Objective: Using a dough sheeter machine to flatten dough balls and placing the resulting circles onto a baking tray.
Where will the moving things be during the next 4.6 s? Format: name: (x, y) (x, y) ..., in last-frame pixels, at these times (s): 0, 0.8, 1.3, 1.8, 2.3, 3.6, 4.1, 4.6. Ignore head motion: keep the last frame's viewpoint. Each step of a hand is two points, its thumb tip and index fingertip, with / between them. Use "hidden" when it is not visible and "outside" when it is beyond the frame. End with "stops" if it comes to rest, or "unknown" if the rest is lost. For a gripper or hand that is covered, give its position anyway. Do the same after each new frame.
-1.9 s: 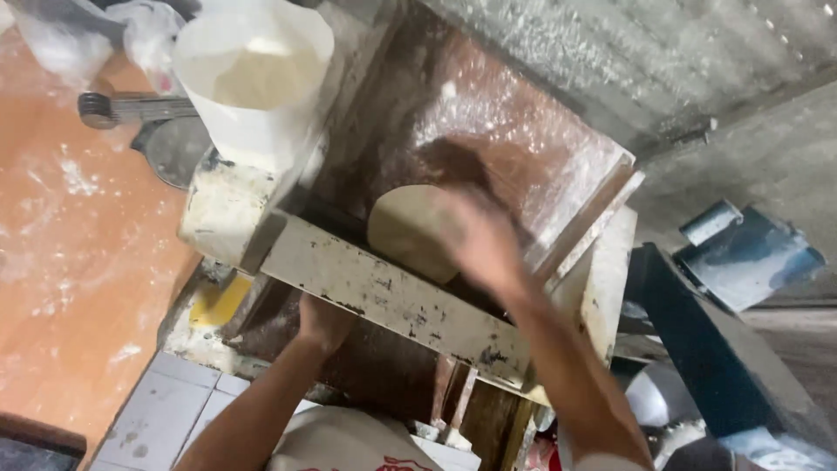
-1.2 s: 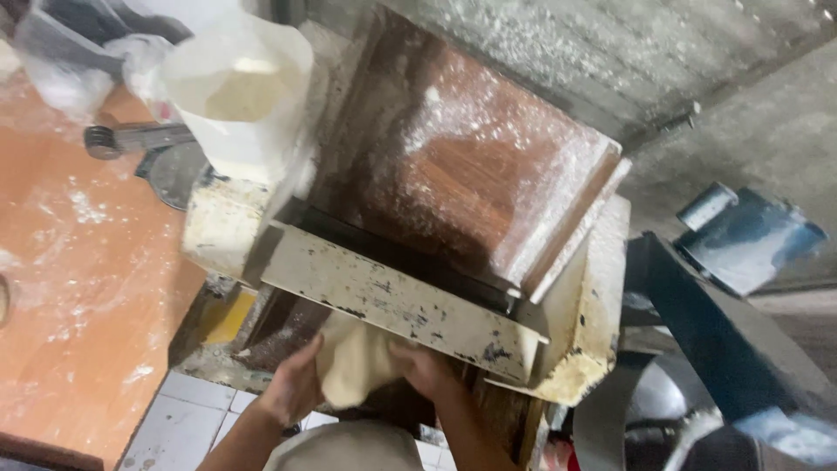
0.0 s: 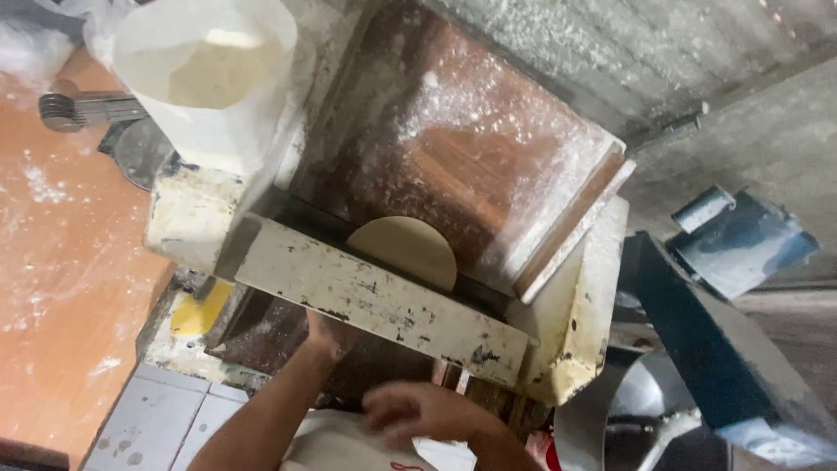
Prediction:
flattened dough circle: (403, 255) (394, 351) (437, 212) (405, 259) (310, 419) outside outside outside
left hand: (318, 280)/(354, 269) (308, 438)/(351, 357) (318, 294)/(348, 293) (328, 293)/(357, 278) (223, 424)/(278, 394) outside outside outside
right hand: (389, 428)/(372, 399) (462, 335)/(438, 300) (476, 190)/(483, 154) (410, 369)/(388, 349) (354, 421)/(336, 387) outside outside outside

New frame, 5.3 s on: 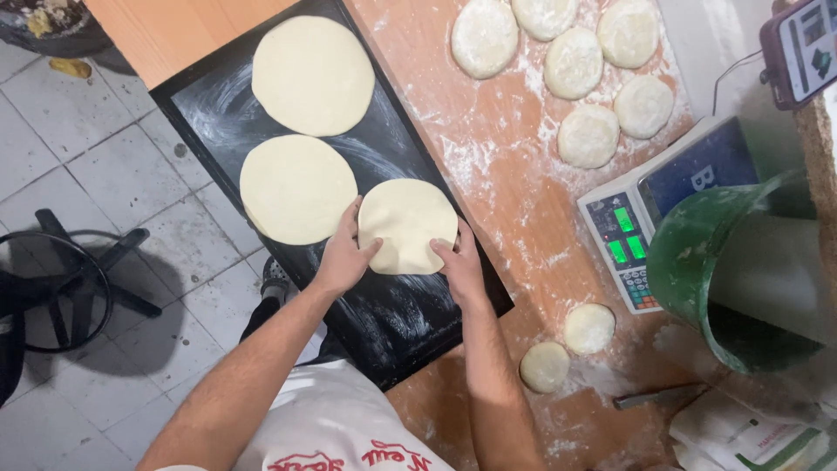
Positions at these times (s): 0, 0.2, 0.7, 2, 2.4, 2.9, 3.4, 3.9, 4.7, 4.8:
smaller round dough piece: (544, 366) (544, 366) (544, 366) (527, 365) (443, 458) outside outside outside outside outside
left hand: (380, 239)/(356, 195) (383, 257)/(363, 209) (381, 266)/(382, 238) (375, 377)/(386, 367) (449, 439)/(441, 429) outside outside outside outside outside
right hand: (433, 240)/(448, 215) (430, 247)/(457, 217) (424, 259)/(435, 232) (531, 367)/(543, 368) (443, 466)/(462, 452) outside outside outside outside outside

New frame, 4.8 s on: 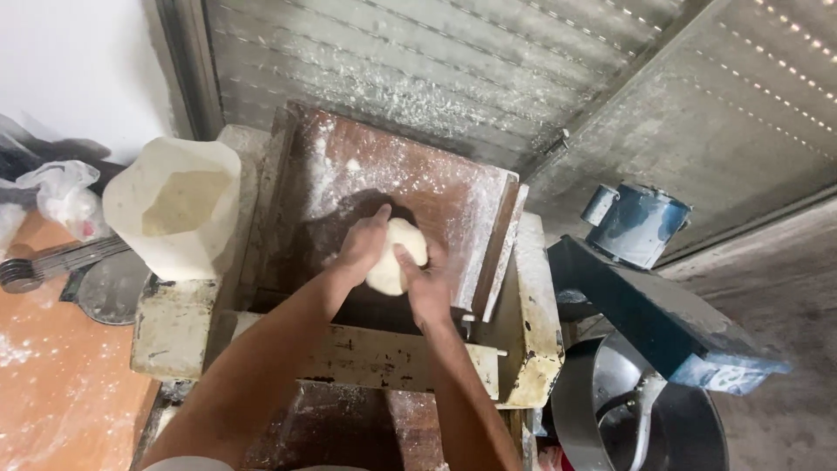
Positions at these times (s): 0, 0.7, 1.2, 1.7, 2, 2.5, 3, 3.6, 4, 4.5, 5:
smaller round dough piece: (395, 256) (399, 263) (401, 258) (393, 264) (396, 258) (402, 254) (396, 269) (397, 269) (394, 266) (382, 291) (377, 324)
left hand: (383, 202)/(389, 216) (388, 218)/(394, 227) (395, 212)/(396, 230) (388, 214)/(395, 238) (389, 208)/(391, 242) (392, 202)/(393, 237) (389, 209)/(395, 237) (396, 210)/(403, 238) (404, 210)/(402, 229) (343, 426)/(350, 430) (326, 369)/(357, 358)
right hand: (401, 253)/(407, 241) (407, 252)/(415, 241) (402, 254)/(406, 244) (398, 254)/(404, 245) (403, 251)/(411, 240) (409, 250)/(415, 238) (403, 253)/(410, 240) (402, 261)/(413, 243) (403, 259)/(403, 244) (405, 268)/(412, 254) (396, 409)/(387, 392)

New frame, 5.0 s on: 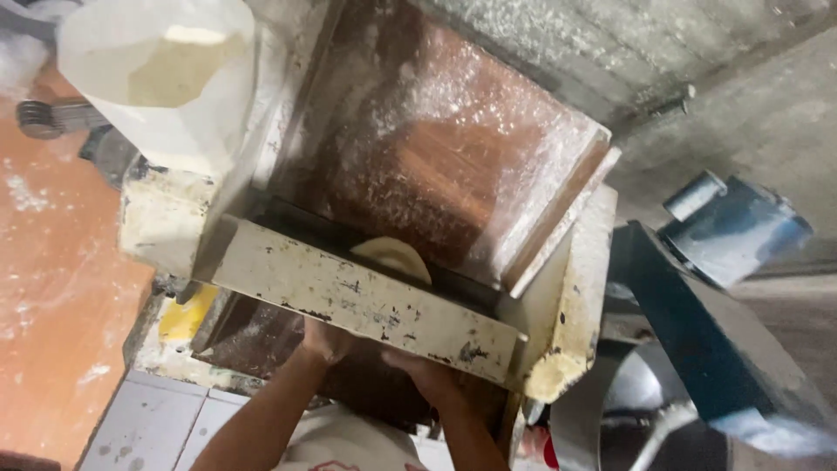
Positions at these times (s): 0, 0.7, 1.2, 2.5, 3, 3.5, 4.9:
smaller round dough piece: (391, 260) (363, 415) (418, 212) (436, 277) (399, 232) (364, 318) (402, 247)
left hand: (327, 294)/(363, 289) (313, 419)/(323, 395) (307, 312)/(325, 318) (290, 374)/(354, 323) (351, 316)/(341, 287) (295, 295)/(342, 286) (314, 286)/(357, 271)
right hand: (390, 354)/(385, 332) (403, 395)/(396, 373) (434, 189)/(443, 165) (466, 255)/(467, 221) (423, 275)/(424, 255) (430, 331)/(407, 308) (397, 393)/(383, 365)

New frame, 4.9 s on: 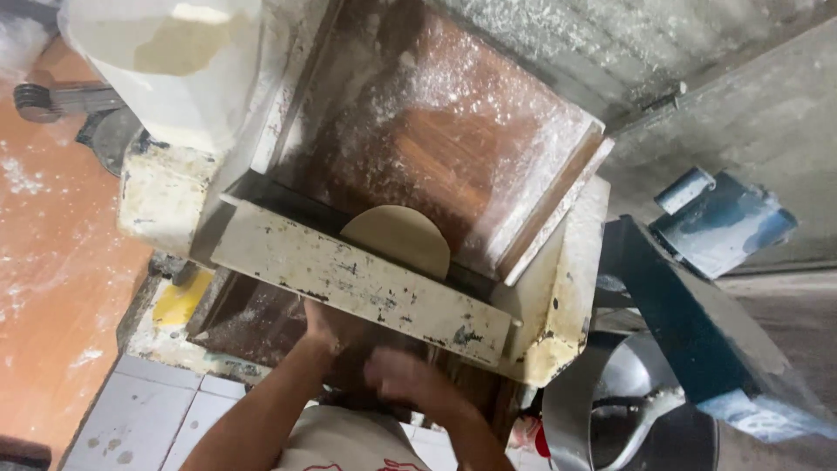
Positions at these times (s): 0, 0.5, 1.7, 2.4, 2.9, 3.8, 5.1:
smaller round dough piece: (396, 242) (352, 357) outside outside outside outside outside
left hand: (310, 279)/(352, 265) (277, 338)/(326, 327) outside outside outside outside outside
right hand: (390, 382)/(376, 357) (397, 367)/(380, 335) outside outside outside outside outside

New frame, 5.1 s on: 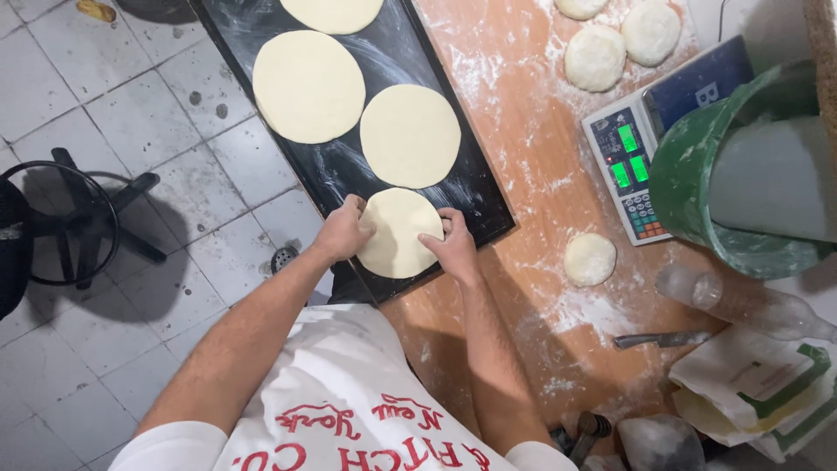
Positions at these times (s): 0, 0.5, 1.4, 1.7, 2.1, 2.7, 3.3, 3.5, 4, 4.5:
left hand: (374, 228)/(360, 205) (374, 253)/(379, 238) (311, 275)/(311, 269) (318, 234)/(315, 228) (350, 268)/(358, 254) (257, 248)/(265, 237) (324, 243)/(356, 236) (325, 250)/(362, 239) (401, 271)/(438, 253) (302, 228)/(296, 234)
right hand: (422, 238)/(440, 213) (397, 250)/(395, 214) (353, 249)/(361, 205) (425, 268)/(439, 264) (420, 271)/(422, 286) (397, 289)/(404, 298) (351, 267)/(389, 257) (348, 272)/(388, 259) (373, 302)/(400, 297) (411, 281)/(407, 291)

